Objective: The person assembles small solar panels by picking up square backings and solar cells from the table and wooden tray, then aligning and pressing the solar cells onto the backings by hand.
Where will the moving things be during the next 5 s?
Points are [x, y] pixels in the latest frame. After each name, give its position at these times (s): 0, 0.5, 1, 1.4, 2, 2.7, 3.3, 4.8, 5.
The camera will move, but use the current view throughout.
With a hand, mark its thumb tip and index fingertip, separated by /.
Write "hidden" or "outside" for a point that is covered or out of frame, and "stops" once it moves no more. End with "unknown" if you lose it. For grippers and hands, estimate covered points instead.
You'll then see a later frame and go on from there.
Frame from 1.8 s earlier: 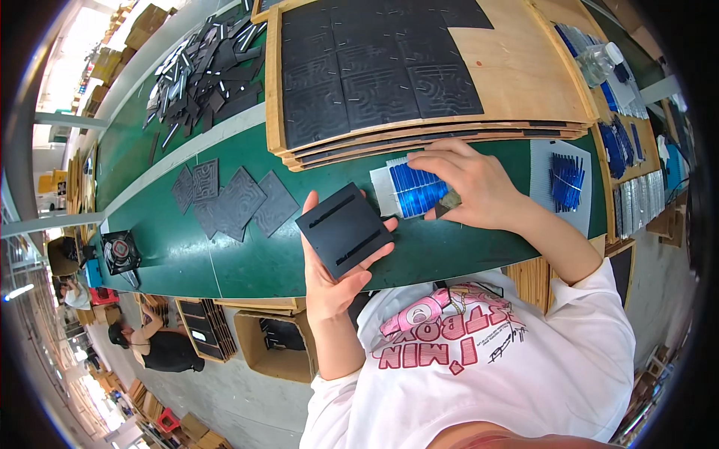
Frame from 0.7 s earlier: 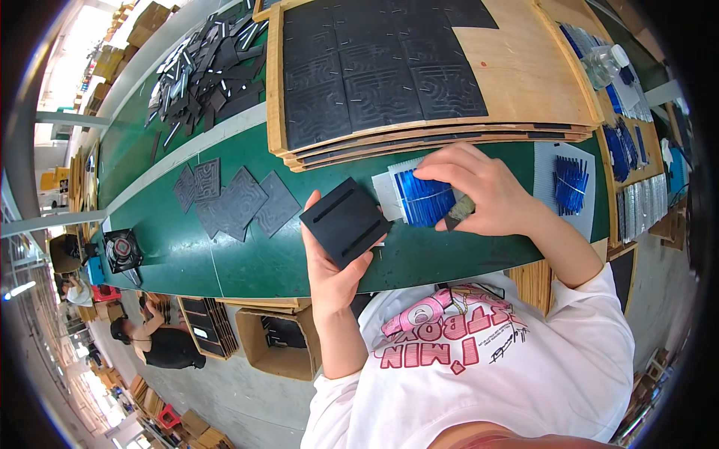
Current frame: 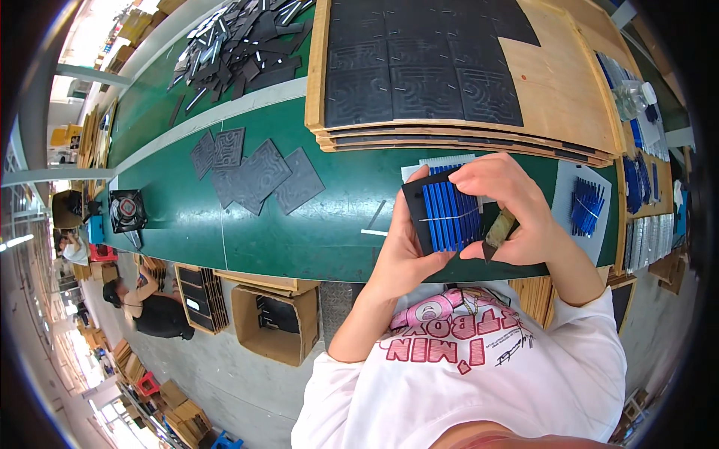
blue striped solar cell: [452, 216] [451, 215] [451, 216] [450, 219] [449, 219] [449, 219] [440, 204] stops
small tape-wrapped blade: [498, 232] [497, 232] [496, 234] [493, 236] [495, 235] [492, 235] [506, 212] [485, 234] [498, 216]
left hand: [453, 259]/[423, 167] [452, 257]/[424, 166] [453, 259]/[424, 166] [459, 258]/[428, 167] [464, 260]/[430, 168] [463, 262]/[427, 171] [448, 236]/[414, 167] stops
right hand: [462, 255]/[462, 191] [463, 251]/[461, 189] [463, 253]/[462, 190] [470, 244]/[458, 191] [460, 256]/[460, 192] [472, 241]/[458, 188] [472, 229]/[469, 169] [461, 241]/[450, 186] [464, 236]/[465, 166]

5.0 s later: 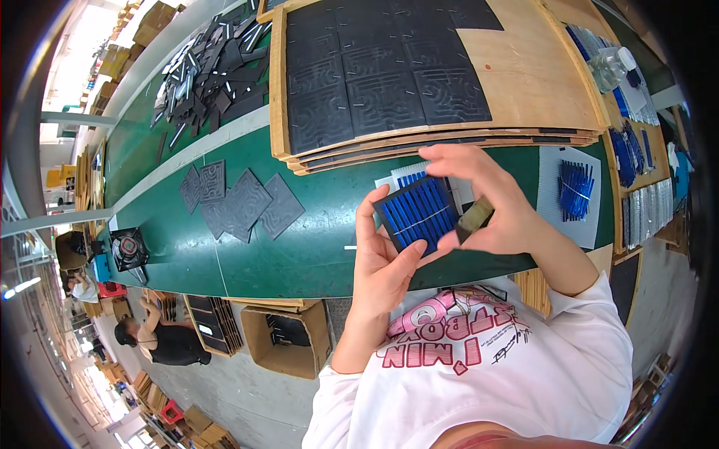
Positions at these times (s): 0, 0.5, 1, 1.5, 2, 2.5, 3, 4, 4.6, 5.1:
black square backing: [417, 217] [414, 213] [418, 211] [426, 212] [428, 213] [428, 195] [438, 201] [488, 35] [478, 38] [478, 38]
blue striped solar cell: [418, 217] [414, 214] [418, 211] [427, 213] [430, 214] [429, 196] [438, 202] hidden hidden hidden
black square backing: [247, 200] [247, 200] [247, 200] [247, 200] [247, 200] [247, 200] [247, 200] [247, 200] [272, 216] [293, 225]
small tape-wrapped blade: [474, 219] [475, 205] [475, 212] [470, 209] [485, 194] [500, 175] [472, 199] [508, 30] [540, 114] [511, 192]
left hand: [424, 245]/[382, 185] [420, 241]/[378, 184] [413, 248]/[375, 181] [417, 241]/[388, 181] [418, 240]/[390, 183] [406, 232]/[371, 201] [418, 227]/[412, 233] [375, 249]/[404, 224] [329, 228]/[305, 201] [311, 246]/[261, 205]
right hand: [443, 241]/[431, 174] [440, 221]/[432, 164] [443, 227]/[432, 158] [437, 227]/[429, 155] [447, 214]/[441, 150] [461, 194]/[455, 144] [437, 220]/[442, 154] [501, 56]/outside [513, 129]/[501, 56] [481, 207]/[465, 150]

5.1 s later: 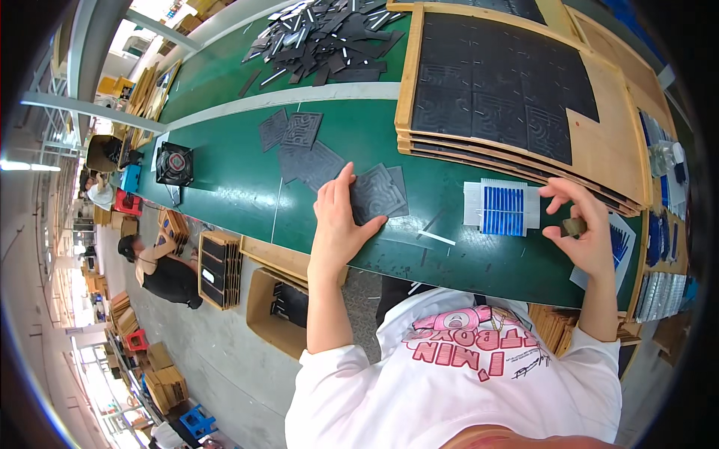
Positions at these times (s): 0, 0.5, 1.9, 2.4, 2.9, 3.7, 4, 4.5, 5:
black square backing: [374, 194] [496, 224] [445, 207] [442, 213] [433, 204] [495, 222] [495, 222] [495, 222] [499, 226]
blue striped solar cell: [502, 210] [502, 210] [502, 210] [501, 212] [502, 215] [505, 225] [505, 225] [504, 225] [500, 230]
small tape-wrapped blade: [573, 227] [527, 268] hidden [516, 231] [516, 236] [529, 246] stops
thin white liner strip: hidden [503, 244] [465, 307] stops
left hand: [379, 221]/[351, 165] [483, 259]/[460, 194] [405, 206]/[423, 167] [440, 263]/[418, 176] [443, 245]/[408, 174] [489, 267]/[479, 184] [489, 267]/[481, 184] [492, 266]/[481, 184] [499, 268]/[483, 188]
right hand: [545, 234]/[550, 181] [502, 257]/[515, 243] [485, 300]/[487, 287] [504, 243]/[506, 198] [507, 247]/[505, 202] [510, 259]/[514, 204] stops

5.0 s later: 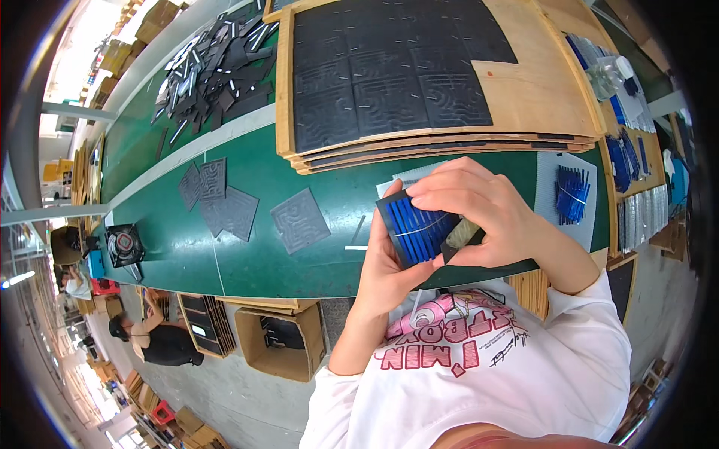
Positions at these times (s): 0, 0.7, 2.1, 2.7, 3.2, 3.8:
black square backing: [417, 227] [418, 228] [410, 207] stops
blue striped solar cell: [421, 229] [422, 229] [411, 208] stops
small tape-wrapped blade: [458, 238] [461, 236] [468, 220] stops
left hand: [439, 262]/[397, 182] [443, 262]/[397, 182] [426, 234]/[378, 178] [424, 236]/[377, 177] stops
right hand: [446, 249]/[422, 200] [444, 254]/[424, 204] [438, 230]/[434, 156] [443, 228]/[435, 158] [445, 229]/[430, 170] [444, 230]/[428, 197]

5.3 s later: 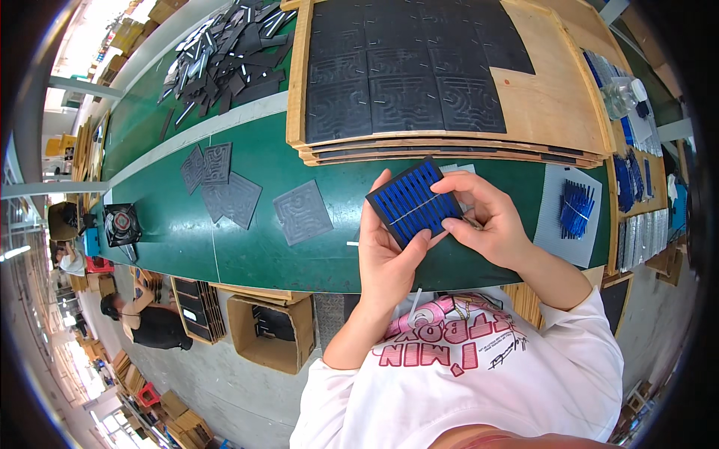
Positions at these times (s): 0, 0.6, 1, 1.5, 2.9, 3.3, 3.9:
black square backing: [415, 204] [407, 208] [409, 209] [420, 203] [435, 202] [434, 207] [521, 80]
blue striped solar cell: [416, 205] [408, 208] [410, 210] [421, 203] [436, 203] [435, 208] hidden
small tape-wrapped blade: [473, 222] [474, 221] [475, 219] [476, 218] [504, 189] [513, 189] [541, 86]
right hand: [446, 225]/[435, 188] [444, 231]/[433, 181] [443, 231]/[434, 177] [452, 225]/[444, 168] [471, 196]/[470, 152] [474, 225]/[463, 143] [530, 114]/[519, 46]

